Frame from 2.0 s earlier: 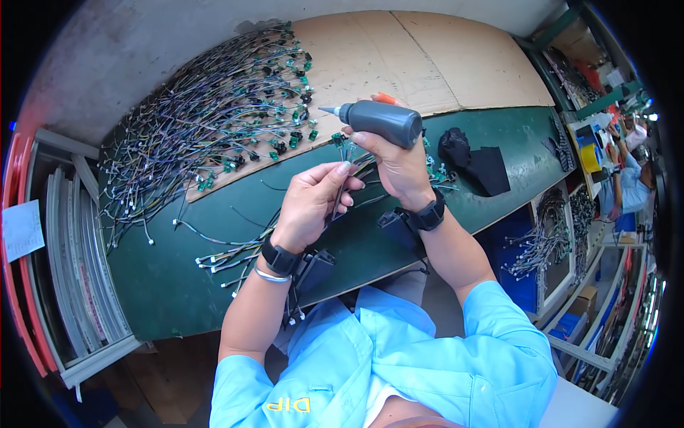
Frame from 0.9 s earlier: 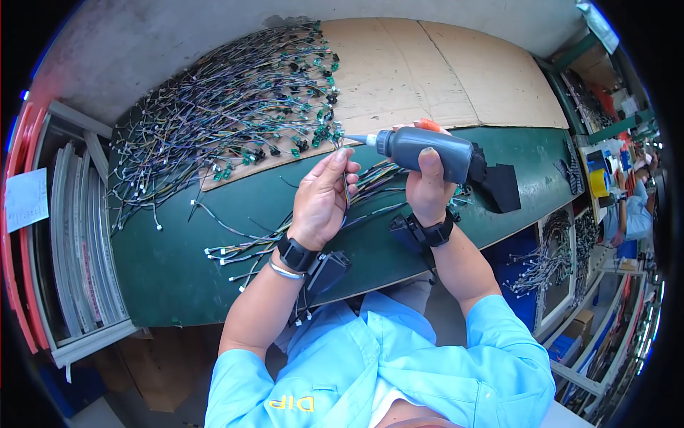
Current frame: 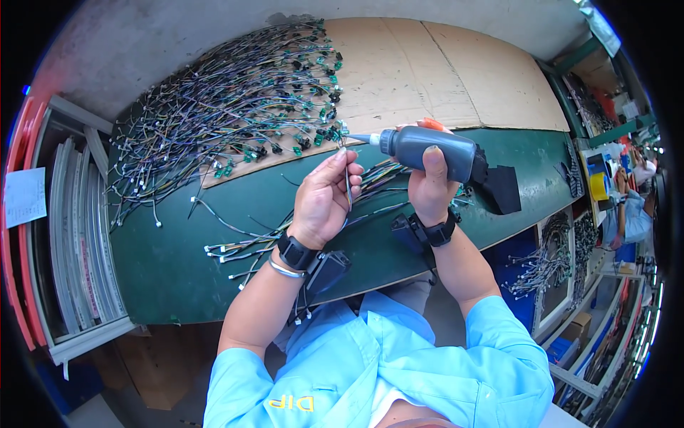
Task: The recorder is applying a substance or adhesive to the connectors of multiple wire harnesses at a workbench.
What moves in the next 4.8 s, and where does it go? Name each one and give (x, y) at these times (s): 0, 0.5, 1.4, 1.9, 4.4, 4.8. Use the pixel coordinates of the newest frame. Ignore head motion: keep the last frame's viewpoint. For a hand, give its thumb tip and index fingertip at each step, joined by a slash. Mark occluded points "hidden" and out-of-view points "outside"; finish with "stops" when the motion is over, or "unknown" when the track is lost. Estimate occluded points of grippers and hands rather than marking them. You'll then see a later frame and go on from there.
dark squeeze bottle of adhesive: (427, 151) (430, 152) (395, 132) (406, 132) (430, 155) (430, 154)
left hand: (337, 152)/(352, 155) (336, 152)/(350, 157) (330, 153)/(339, 161) (373, 173)/(376, 171) (338, 156)/(344, 153) (337, 156)/(344, 153)
right hand: (433, 151)/(427, 121) (436, 154)/(429, 120) (384, 144)/(399, 106) (386, 141)/(409, 104) (439, 161)/(428, 124) (440, 160)/(429, 123)

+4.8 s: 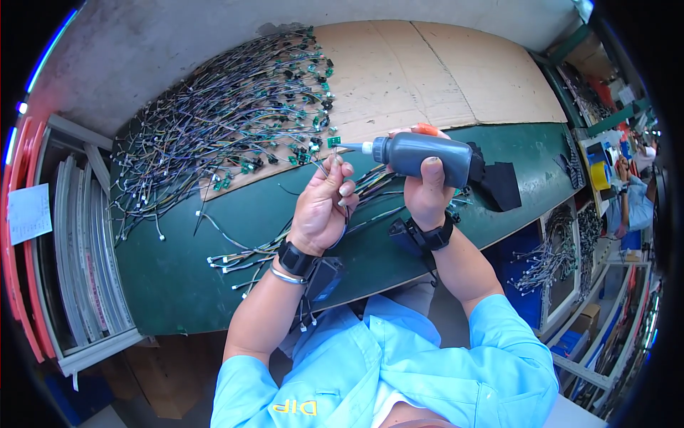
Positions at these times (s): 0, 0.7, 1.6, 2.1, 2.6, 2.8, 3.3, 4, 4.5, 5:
dark squeeze bottle of adhesive: (422, 156) (430, 134) (410, 133) (407, 131) (406, 139) (406, 139) (405, 141) (405, 144) (509, 125) (502, 138)
wire harness with small green boards: (341, 198) (343, 204) (326, 181) (61, 64) (301, 31) (308, 33) (300, 36) (289, 37) hidden hidden
left hand: (332, 163)/(338, 160) (333, 166)/(341, 167) (329, 162)/(335, 156) (67, 52)/(70, 57) (300, 30)/(299, 32) (307, 30)/(306, 32) (297, 32)/(296, 30) (281, 33)/(272, 32) (364, 154)/(358, 143) (419, 151)/(410, 150)
right hand: (432, 162)/(420, 125) (437, 135)/(421, 109) (390, 139)/(409, 108) (388, 132)/(414, 108) (390, 140)/(417, 113) unknown

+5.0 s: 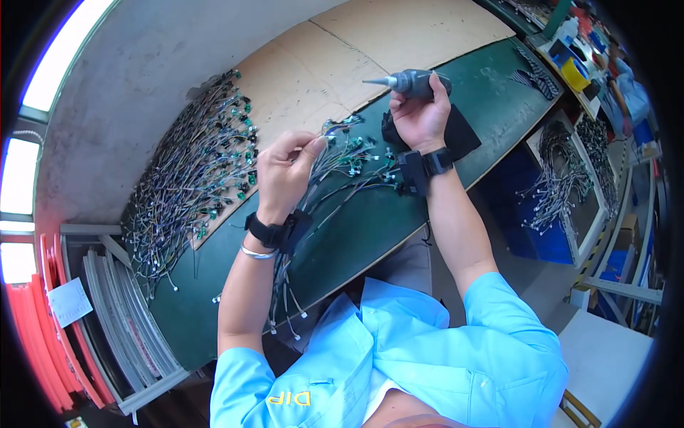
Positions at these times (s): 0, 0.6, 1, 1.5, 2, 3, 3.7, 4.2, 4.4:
dark squeeze bottle of adhesive: (419, 85) (419, 83) (381, 78) (296, 113) (296, 120) (298, 129) (294, 130) (296, 140) (296, 140)
wire harness with small green boards: (321, 139) (317, 145) (299, 167) (283, 188) (291, 203) (279, 180) (291, 191) (299, 195) (296, 194)
left hand: (324, 144)/(320, 146) (314, 115)/(328, 122) (278, 139)/(294, 140) (271, 167)/(286, 164) (273, 171)/(289, 168) (275, 171)/(276, 164) (288, 176)/(293, 168) (299, 178)/(306, 175) (296, 177)/(304, 173)
right hand: (435, 75)/(408, 74) (438, 77)/(412, 74) (386, 73)/(370, 66) (284, 135)/(286, 95) (288, 139)/(288, 100) (285, 150)/(290, 107) (286, 154)/(283, 112) (285, 157)/(280, 118) (286, 154)/(280, 120)

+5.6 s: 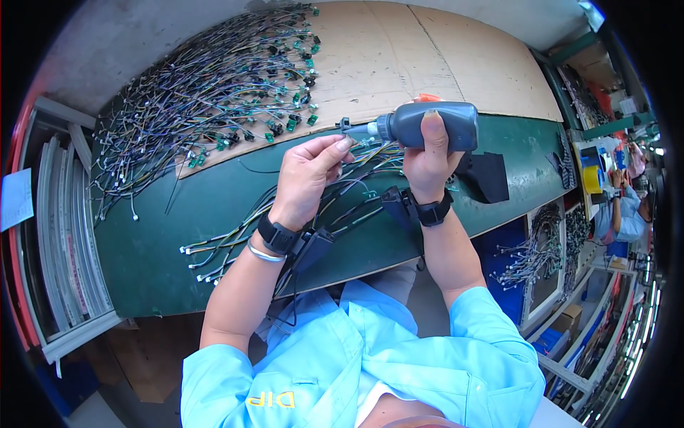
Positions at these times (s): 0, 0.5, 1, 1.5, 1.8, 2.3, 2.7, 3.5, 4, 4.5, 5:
dark squeeze bottle of adhesive: (429, 126) (430, 127) (433, 125) (433, 125) (434, 125) (433, 125) (429, 105) (423, 136) (417, 133) stops
wire harness with small green boards: (341, 166) (340, 165) (339, 165) (338, 165) (338, 165) (338, 165) (326, 171) (332, 171) stops
right hand: (433, 119)/(428, 100) (436, 120)/(430, 99) (442, 118)/(433, 98) (441, 116)/(434, 98) (440, 117)/(435, 98) (440, 117)/(435, 99) (420, 102)/(423, 83) (419, 139)/(431, 99) (420, 135)/(416, 99) (420, 132)/(417, 99) (424, 130)/(421, 99)

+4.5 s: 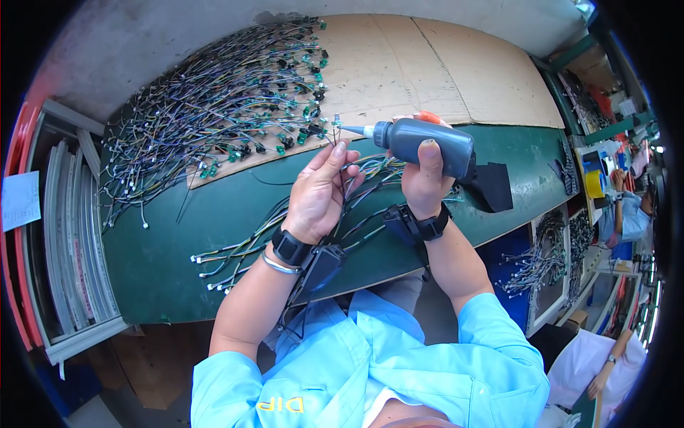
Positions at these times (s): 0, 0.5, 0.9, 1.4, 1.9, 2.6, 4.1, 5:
dark squeeze bottle of adhesive: (424, 146) (426, 145) (426, 144) (425, 144) (400, 120) (403, 121) (423, 148) (426, 147)
wire harness with small green boards: (342, 185) (344, 184) (344, 185) (345, 185) (326, 181) (336, 183) (326, 179) (326, 179)
left hand: (337, 147)/(346, 143) (335, 146)/(347, 143) (333, 146)/(345, 144) (333, 146)/(347, 145) (300, 133)/(312, 128) (355, 155)/(362, 155) (347, 151)/(345, 148) (348, 152)/(347, 149)
right hand: (427, 146)/(423, 113) (431, 143)/(427, 112) (434, 144)/(427, 112) (432, 143)/(425, 111) (391, 125)/(408, 93) (383, 133)/(405, 91) (422, 147)/(423, 117) (425, 147)/(427, 116)

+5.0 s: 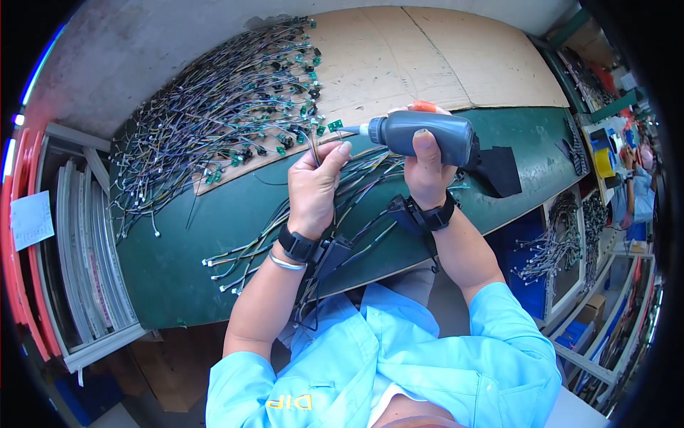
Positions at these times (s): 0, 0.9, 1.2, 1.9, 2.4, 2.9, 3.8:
dark squeeze bottle of adhesive: (421, 136) (425, 134) (414, 105) (388, 112) (412, 111) (434, 94) (427, 101)
wire harness with small green boards: (326, 177) (327, 177) (332, 184) (344, 180) (320, 158) (75, 160) (287, 38)
left hand: (345, 147)/(345, 145) (345, 145)/(344, 144) (353, 153)/(352, 150) (363, 155)/(366, 154) (317, 133)/(325, 128) (64, 137)/(70, 141) (289, 29)/(292, 35)
right hand: (419, 135)/(420, 104) (429, 131)/(427, 103) (405, 108)/(409, 82) (378, 122)/(383, 92) (393, 110)/(413, 87) (433, 92)/(431, 73) (432, 97)/(414, 88)

